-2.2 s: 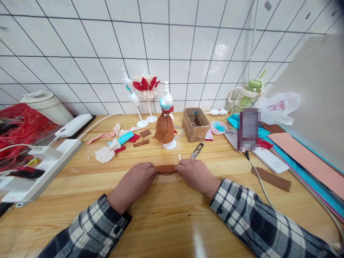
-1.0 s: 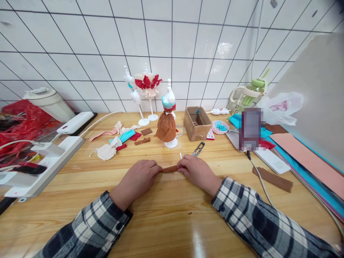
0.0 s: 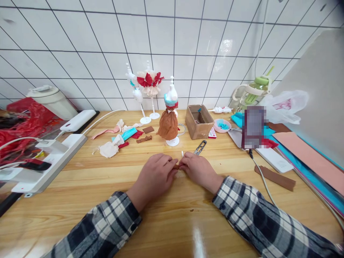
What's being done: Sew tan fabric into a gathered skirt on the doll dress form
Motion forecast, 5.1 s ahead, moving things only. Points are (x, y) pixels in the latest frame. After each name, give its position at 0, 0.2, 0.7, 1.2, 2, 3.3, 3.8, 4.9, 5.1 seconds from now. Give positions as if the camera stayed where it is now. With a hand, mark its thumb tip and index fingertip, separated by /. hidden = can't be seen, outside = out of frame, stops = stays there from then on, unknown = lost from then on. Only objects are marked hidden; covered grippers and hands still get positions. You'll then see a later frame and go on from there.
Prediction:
tan fabric piece: (176, 166) (179, 167) (178, 166) (171, 162) (153, 156) (175, 168) (170, 167) (180, 161) (181, 161)
metal thread snips: (200, 148) (200, 148) (200, 148) (200, 148) (200, 148) (200, 148) (190, 158) (187, 155) (187, 155)
left hand: (174, 169)/(176, 164) (179, 168)/(178, 170) (177, 167)/(177, 169) (158, 160)/(160, 160) (173, 168)/(175, 167) (172, 167)/(174, 172) (189, 183)/(190, 185) (179, 163)/(181, 172) (180, 164)/(181, 172)
right hand: (181, 166)/(181, 168) (182, 166)/(181, 168) (182, 166)/(181, 167) (190, 155)/(189, 155) (182, 168)/(180, 169) (206, 151)/(207, 153) (192, 160)/(192, 163) (182, 161)/(186, 165) (182, 160)/(184, 166)

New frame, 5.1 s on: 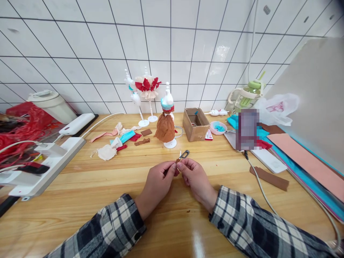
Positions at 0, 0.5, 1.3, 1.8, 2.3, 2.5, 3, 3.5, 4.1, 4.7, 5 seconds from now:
tan fabric piece: (177, 163) (177, 164) (176, 182) (173, 175) (175, 170) (178, 182) (175, 168) (176, 171) (164, 189) (161, 187) (162, 185)
left hand: (176, 166)/(178, 173) (175, 165)/(177, 171) (170, 184)/(175, 188) (171, 175)/(171, 180) (170, 171)/(175, 172) (170, 181)/(178, 184) (171, 166)/(172, 176) (174, 170)/(173, 179) (176, 177)/(176, 188) (172, 181)/(173, 185) (172, 178)/(174, 183)
right hand: (178, 162)/(181, 168) (177, 164)/(179, 169) (179, 178)/(177, 180) (177, 174)/(176, 177) (175, 169)/(176, 171) (177, 173)/(180, 174) (176, 172)/(173, 164) (176, 173)/(173, 169) (178, 177)/(176, 176) (182, 176)/(174, 168) (186, 172)/(175, 166)

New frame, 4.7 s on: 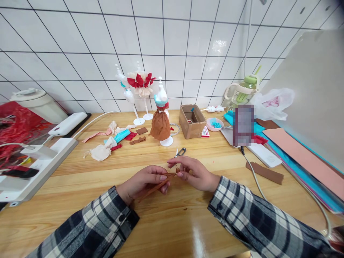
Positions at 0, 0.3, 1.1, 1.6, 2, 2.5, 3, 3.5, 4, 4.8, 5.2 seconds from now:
tan fabric piece: (157, 187) (157, 184) (172, 187) (169, 184) (165, 181) (168, 172) (171, 176) (173, 166) (172, 165) (169, 157) (178, 166)
left hand: (167, 180)/(169, 184) (167, 178)/(170, 182) (174, 178)/(173, 176) (174, 174)/(171, 173) (168, 170)/(168, 166) (167, 166)/(166, 156) (168, 165)/(170, 157) (176, 179)/(172, 157) (171, 172)/(167, 154) (163, 165)/(159, 157) (162, 142)/(151, 135)
right hand: (178, 175)/(169, 167) (181, 171)/(171, 165) (180, 161)/(173, 159) (174, 168)/(173, 163) (177, 168)/(174, 164) (174, 169)/(172, 157) (179, 160)/(175, 161) (186, 152)/(181, 149) (190, 150)/(181, 153) (181, 155)/(180, 153) (185, 153)/(188, 152)

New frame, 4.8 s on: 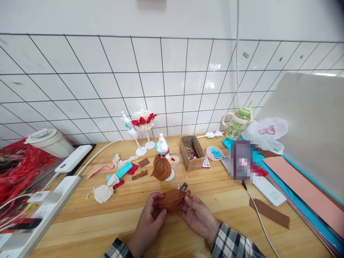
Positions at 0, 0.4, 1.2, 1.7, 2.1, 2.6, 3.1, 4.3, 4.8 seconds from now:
tan fabric piece: (173, 200) (182, 213) (161, 198) (165, 187) (162, 187) (158, 187) (162, 190) (168, 196) (172, 188)
doll dress form with tan skirt: (162, 159) (162, 159) (162, 167) (161, 173) (163, 172) (163, 173) (166, 175) stops
left hand: (167, 210)/(163, 198) (165, 180)/(155, 170) unknown
right hand: (185, 199)/(184, 195) (189, 197)/(191, 194) (167, 194)/(170, 187) (167, 180)/(169, 177) (168, 179)/(170, 177) (167, 181)/(169, 180) (170, 179)/(171, 180) (172, 177)/(173, 169) (170, 199)/(170, 191)

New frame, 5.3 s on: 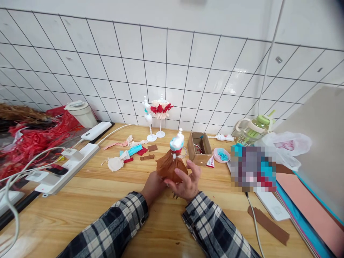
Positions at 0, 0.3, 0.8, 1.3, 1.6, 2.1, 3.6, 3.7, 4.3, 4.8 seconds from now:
tan fabric piece: (175, 170) (163, 159) (165, 163) (165, 163) (165, 164) (173, 172) (181, 178) (182, 177) (177, 169) (168, 157)
doll dress form with tan skirt: (175, 156) (163, 146) (167, 148) (167, 148) (166, 148) (175, 156) (178, 159) (178, 159) (170, 152) (158, 146)
left hand: (171, 176)/(172, 175) (167, 177)/(168, 176) (168, 179)/(169, 182) (165, 177)/(166, 182) (163, 178)/(165, 180) (166, 180)/(168, 180) (168, 185)/(170, 186) (167, 185)/(169, 188) (170, 182)/(170, 184) (163, 175)/(162, 180)
right hand: (169, 179)/(175, 171) (180, 164)/(181, 157) (167, 171)/(171, 173) (165, 172)/(167, 172) (180, 184)/(178, 177) (179, 165)/(185, 167) (186, 159)/(185, 160) (186, 159)/(184, 159) (183, 160)/(183, 161) (161, 174)/(162, 170)

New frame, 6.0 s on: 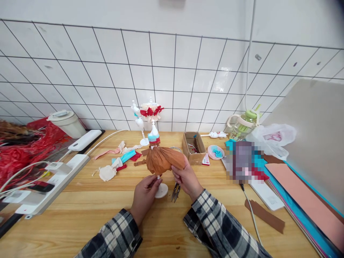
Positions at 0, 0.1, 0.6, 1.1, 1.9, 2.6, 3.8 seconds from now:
tan fabric piece: (169, 159) (168, 160) (165, 161) (168, 163) (162, 163) (163, 163) (162, 182)
doll dress form with tan skirt: (154, 149) (154, 149) (153, 149) (158, 151) (156, 149) (160, 151) (166, 163)
right hand: (172, 168)/(174, 155) (170, 170)/(174, 155) (164, 177)/(166, 156) (174, 162)/(170, 160) (164, 182)/(166, 177) (171, 175)/(171, 178) (184, 177)/(183, 164)

